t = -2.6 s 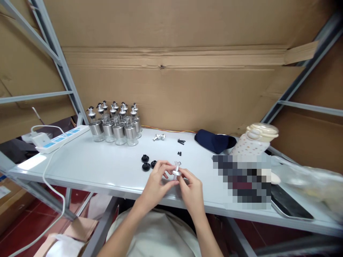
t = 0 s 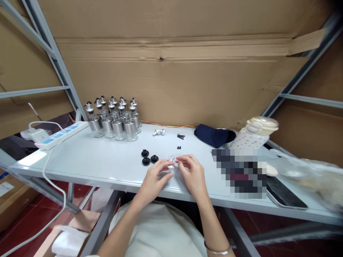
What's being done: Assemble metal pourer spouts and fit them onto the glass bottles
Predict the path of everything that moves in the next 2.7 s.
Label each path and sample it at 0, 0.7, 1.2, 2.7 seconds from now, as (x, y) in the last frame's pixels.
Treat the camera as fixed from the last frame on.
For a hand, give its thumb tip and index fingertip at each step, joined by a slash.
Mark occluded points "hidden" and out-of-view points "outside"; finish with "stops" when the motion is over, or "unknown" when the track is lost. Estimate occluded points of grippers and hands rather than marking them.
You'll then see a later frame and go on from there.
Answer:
left hand: (172, 174)/(176, 165) (173, 176)/(174, 159) (173, 176)/(172, 159) (172, 178)/(173, 163)
right hand: (180, 161)/(175, 161) (180, 162)/(178, 156) (176, 165)/(176, 151) (168, 174)/(177, 167)

